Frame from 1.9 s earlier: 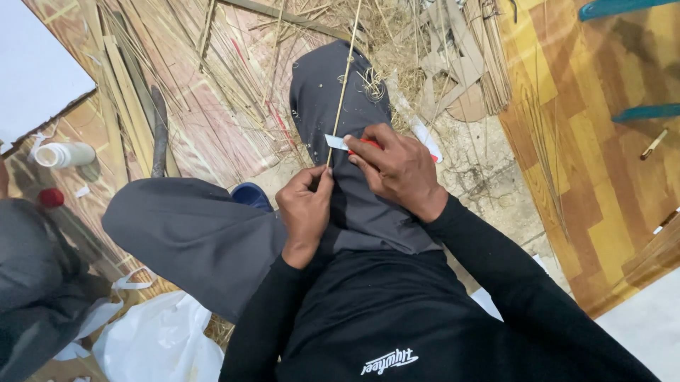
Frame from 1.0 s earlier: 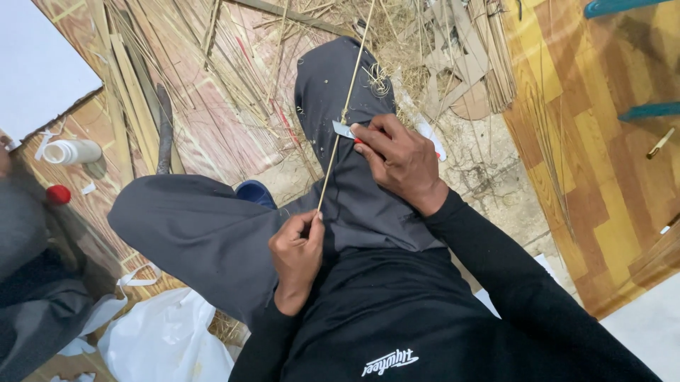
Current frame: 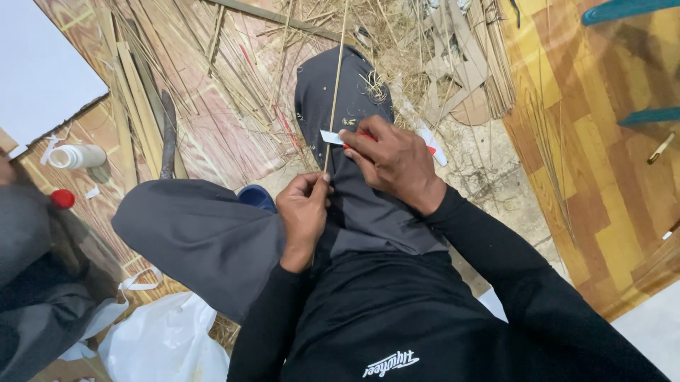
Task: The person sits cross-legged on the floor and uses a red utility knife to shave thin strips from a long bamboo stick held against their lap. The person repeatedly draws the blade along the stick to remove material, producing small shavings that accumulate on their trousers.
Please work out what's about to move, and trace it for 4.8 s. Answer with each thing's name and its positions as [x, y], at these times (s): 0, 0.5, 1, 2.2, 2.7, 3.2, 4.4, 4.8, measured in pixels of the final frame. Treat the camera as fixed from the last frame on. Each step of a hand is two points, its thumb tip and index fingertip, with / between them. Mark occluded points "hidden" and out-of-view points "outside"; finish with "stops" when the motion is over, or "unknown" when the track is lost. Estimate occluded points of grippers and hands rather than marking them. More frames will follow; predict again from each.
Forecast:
thin bamboo stick: [329, 136] [338, 101] [336, 100] [344, 83] [336, 125] [320, 168] [300, 242] [346, 90]
red utility knife: [372, 143] [372, 139] [369, 139] [374, 136] [375, 139] [375, 140] [381, 132] [403, 138]
left hand: [323, 176]/[327, 175] [326, 142]/[332, 142] [326, 145]/[331, 143] [314, 206]/[316, 201] [300, 262]/[302, 257] [279, 299]/[279, 296] [273, 355]/[275, 353] [313, 217]/[318, 220]
right hand: [346, 149]/[337, 135] [346, 145]/[338, 130] [344, 144]/[336, 130] [350, 142]/[344, 126] [354, 141]/[352, 127] [354, 140]/[352, 128] [368, 129]/[366, 116] [386, 137]/[387, 117]

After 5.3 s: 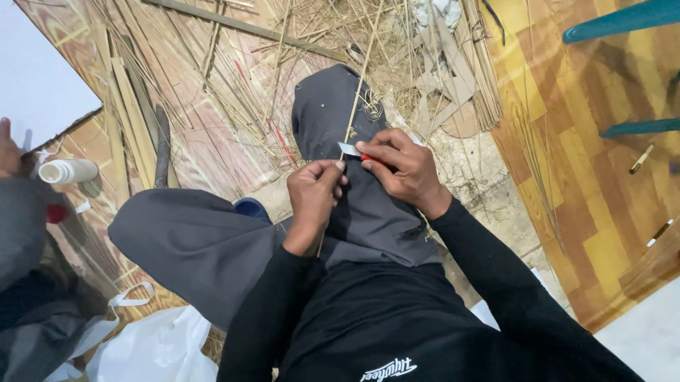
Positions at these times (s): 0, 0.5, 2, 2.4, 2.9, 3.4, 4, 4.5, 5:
thin bamboo stick: [348, 127] [341, 125] [338, 131] [336, 123] [337, 121] [340, 110] [341, 106] [336, 142] [323, 202]
red utility knife: [378, 161] [367, 159] [364, 152] [360, 156] [360, 160] [361, 156] stops
left hand: [339, 163]/[343, 166] [332, 160]/[338, 162] [326, 180]/[334, 183] [325, 154]/[332, 157] [326, 156]/[334, 159] [328, 155]/[338, 160] [323, 189]/[331, 191] [305, 262]/[311, 264] [282, 336]/[287, 335]
right hand: [364, 159]/[359, 146] [352, 159]/[342, 147] [350, 151]/[342, 140] [347, 156]/[338, 145] [348, 157]/[337, 147] [347, 156]/[337, 143] [348, 153]/[340, 142] [351, 152]/[349, 138] [353, 151]/[350, 137]

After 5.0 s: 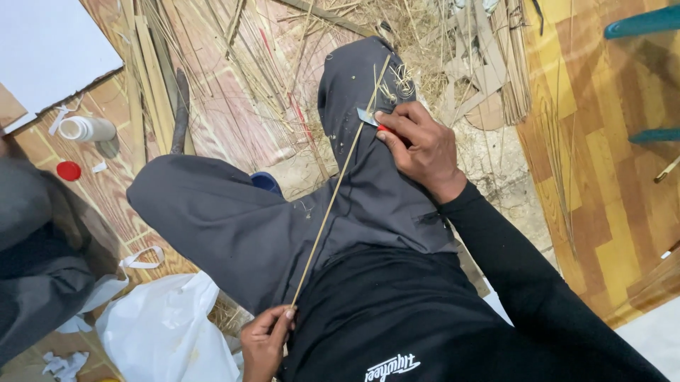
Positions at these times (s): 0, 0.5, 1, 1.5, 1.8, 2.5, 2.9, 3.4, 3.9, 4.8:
thin bamboo stick: [340, 183] [328, 242] [354, 136] [353, 170] [336, 188] [326, 203] [316, 211] [320, 198] [337, 190] [341, 189]
red utility knife: [393, 134] [397, 129] [423, 129] [421, 113] [416, 108] [419, 113] [407, 124] [418, 118] [429, 110] [419, 146]
left hand: [289, 311]/[295, 310] [278, 358]/[283, 359] [307, 273]/[309, 268] [280, 296]/[282, 292] [267, 305]/[272, 298] [274, 279]/[279, 279] [316, 214]/[318, 210] [350, 165]/[351, 162] [357, 162]/[361, 162] [350, 171]/[353, 172]
right hand: [380, 130]/[380, 115] [383, 126]/[383, 112] [405, 118]/[393, 105] [400, 96]/[391, 94] [395, 91]/[388, 88] [391, 103]/[387, 101] [376, 112]/[378, 110] [389, 108]/[386, 106] [396, 99]/[397, 95] [379, 159]/[414, 89]

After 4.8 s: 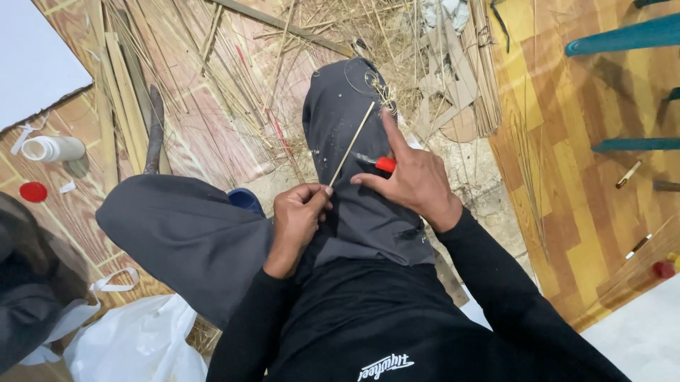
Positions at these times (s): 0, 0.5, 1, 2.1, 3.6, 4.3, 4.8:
thin bamboo stick: [319, 208] [324, 209] [323, 211] [322, 224] [325, 220] [322, 221] [331, 179]
red utility knife: [393, 167] [379, 166] [379, 166] [379, 168] [376, 169] [376, 171] [380, 175]
left hand: [328, 190]/[331, 191] [332, 193]/[334, 192] [331, 195]/[333, 194] [327, 206]/[330, 209] [328, 208]/[329, 207] [325, 210]/[327, 211] [333, 173]/[334, 176]
right hand: [354, 180]/[386, 111] [339, 192]/[368, 107] [333, 192]/[366, 106] [333, 200]/[362, 106] [326, 203]/[360, 109] [324, 204]/[359, 109] [362, 175]/[364, 143]

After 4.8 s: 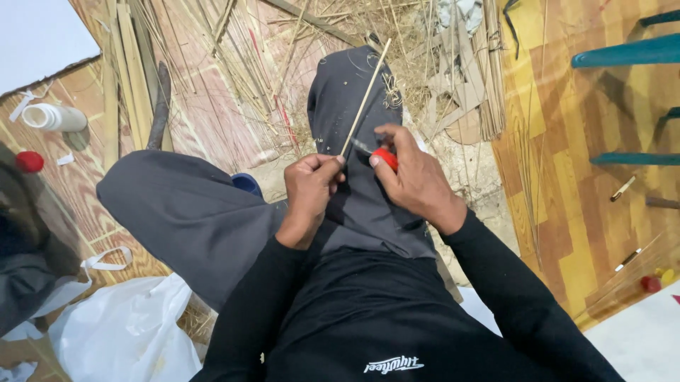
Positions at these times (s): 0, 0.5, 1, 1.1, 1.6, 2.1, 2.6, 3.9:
left hand: [340, 158]/[341, 161] [350, 150]/[351, 153] [350, 150]/[351, 152] [350, 150]/[351, 152] [347, 150]/[347, 154] [346, 151]/[347, 154] [348, 150]/[348, 154] [346, 149]/[345, 162]
right hand: [372, 160]/[376, 128] [369, 160]/[361, 148] [368, 159]/[359, 144] stops

